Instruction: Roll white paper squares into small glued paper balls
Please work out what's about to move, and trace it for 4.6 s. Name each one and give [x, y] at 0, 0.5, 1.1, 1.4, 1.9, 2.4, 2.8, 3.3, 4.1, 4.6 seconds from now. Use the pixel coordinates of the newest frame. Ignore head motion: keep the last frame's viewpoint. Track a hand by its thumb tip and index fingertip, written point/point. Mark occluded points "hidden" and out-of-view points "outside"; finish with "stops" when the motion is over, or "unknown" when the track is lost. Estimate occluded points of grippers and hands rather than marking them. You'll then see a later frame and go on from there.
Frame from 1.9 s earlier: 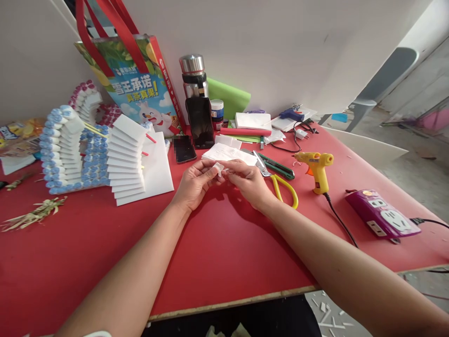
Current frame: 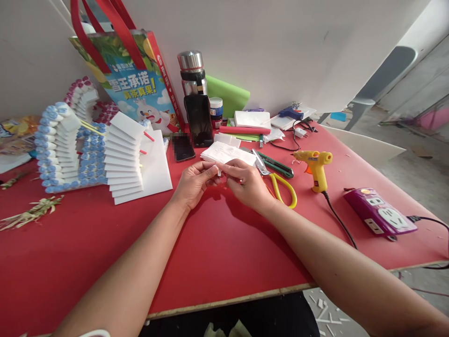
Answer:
right hand: [232, 179]/[212, 165] [232, 176]/[212, 168] [230, 174]/[222, 166] [229, 177]/[216, 170] [230, 177]/[216, 174] [225, 181]/[213, 175] [231, 175]/[215, 162] [231, 176]/[216, 174] [231, 178]/[216, 170] [223, 174]/[223, 175]

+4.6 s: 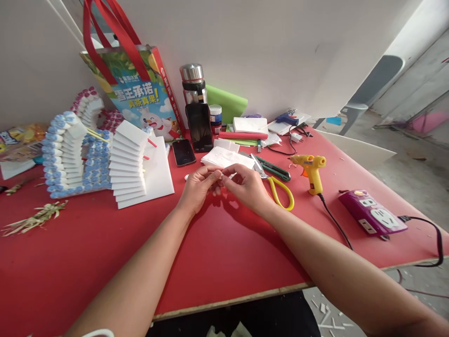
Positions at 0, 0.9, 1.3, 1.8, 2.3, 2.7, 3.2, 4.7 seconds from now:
scissors with red and yellow handles: [269, 182] [269, 182] [269, 182] [264, 183] [270, 180] [253, 194] [254, 194] [275, 177]
left hand: [222, 172]/[224, 171] [224, 173]/[225, 170] [224, 175]/[225, 172] [219, 174]/[219, 169] [218, 172]/[221, 168] [223, 178]/[226, 173] [227, 180]/[228, 175] [227, 182]/[229, 172]
right hand: [224, 179]/[224, 179] [230, 175]/[230, 177] [232, 173]/[231, 170] [270, 193]/[273, 185] [257, 193]/[265, 173] [241, 205]/[249, 186] [241, 204]/[250, 187] [270, 182]/[274, 176]

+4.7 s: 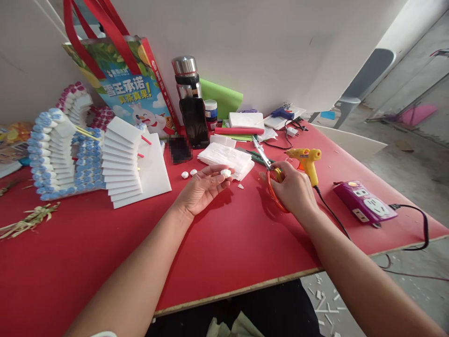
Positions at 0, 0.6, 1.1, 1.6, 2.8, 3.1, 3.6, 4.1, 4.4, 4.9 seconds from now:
small white rolled paper ball: [226, 173] [210, 164] [203, 176] [196, 175] [196, 175] [196, 175] [196, 175] [196, 175] [196, 175] hidden
scissors with red and yellow handles: [272, 170] [272, 170] [271, 172] [273, 172] [255, 186] [256, 184] [272, 167] stops
left hand: [224, 177]/[226, 167] [211, 166]/[210, 158] [205, 178]/[207, 179] [197, 172]/[201, 170] [229, 174]/[230, 172] [225, 169]/[224, 174] [231, 183]/[238, 181] [237, 185]/[240, 191] [227, 176]/[234, 175] [218, 171]/[217, 172]
right hand: [266, 176]/[271, 171] [263, 176]/[270, 171] [263, 177]/[268, 173] [264, 177]/[269, 172] [256, 190]/[250, 181] [254, 190]/[251, 180] [271, 177]/[274, 168] [253, 158]/[259, 162] [233, 164]/[233, 158] [238, 165]/[238, 169]

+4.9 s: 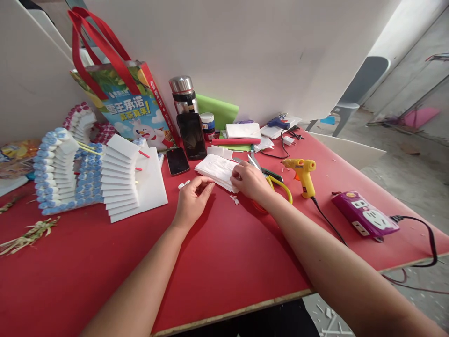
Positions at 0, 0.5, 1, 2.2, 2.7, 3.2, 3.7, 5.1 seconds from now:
white paper square: [220, 169] [219, 169] [219, 169] [225, 195] [229, 195] [231, 195] [232, 198] [232, 201]
right hand: [235, 177]/[235, 181] [229, 176]/[235, 181] [236, 175]/[236, 182] [221, 187]/[220, 184] [226, 183]/[220, 176] [228, 179]/[226, 179] [230, 182]/[224, 184] [227, 189]/[220, 189]

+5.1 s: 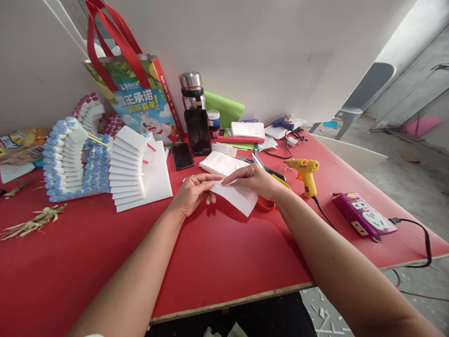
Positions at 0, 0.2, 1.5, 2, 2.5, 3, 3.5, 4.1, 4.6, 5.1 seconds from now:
white paper square: [236, 196] [234, 188] [241, 201] [239, 204] [232, 179] [230, 180] [228, 175] [230, 176] [236, 179] [253, 204]
left hand: [217, 183]/[222, 179] [214, 181]/[217, 177] [216, 184]/[219, 185] [215, 181]/[220, 179] [200, 175]/[204, 169] [207, 176]/[212, 170] [216, 182]/[222, 176] [213, 183]/[220, 176] [216, 185]/[221, 184] [230, 188]/[228, 192]
right hand: [232, 184]/[225, 184] [252, 163]/[244, 164] [222, 184]/[220, 198] [220, 190]/[222, 186] [260, 164]/[249, 163] [235, 169]/[237, 175] [230, 173]/[225, 173] [238, 167]/[236, 171] [247, 155]/[243, 157] [224, 194]/[223, 199]

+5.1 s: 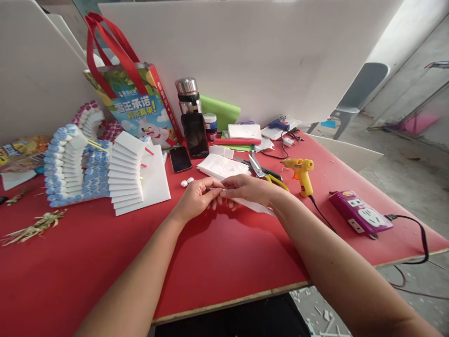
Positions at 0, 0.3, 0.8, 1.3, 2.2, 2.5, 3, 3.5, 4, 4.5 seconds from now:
white paper square: [249, 204] [255, 205] [258, 204] [246, 204] [220, 186] [221, 188] [219, 184] [218, 186] [247, 210] [243, 206]
left hand: [226, 189]/[225, 193] [223, 186]/[224, 190] [225, 187]/[227, 187] [220, 186]/[224, 185] [222, 183]/[218, 195] [224, 189]/[221, 198] [217, 180]/[221, 193] [218, 183]/[217, 192] [220, 185]/[217, 194] [214, 193]/[220, 194]
right hand: [220, 195]/[219, 200] [219, 187]/[226, 196] [221, 185]/[228, 194] [226, 182]/[233, 185] [227, 188]/[227, 192] [227, 188]/[230, 194] [226, 185]/[230, 193] [224, 185]/[223, 188] stops

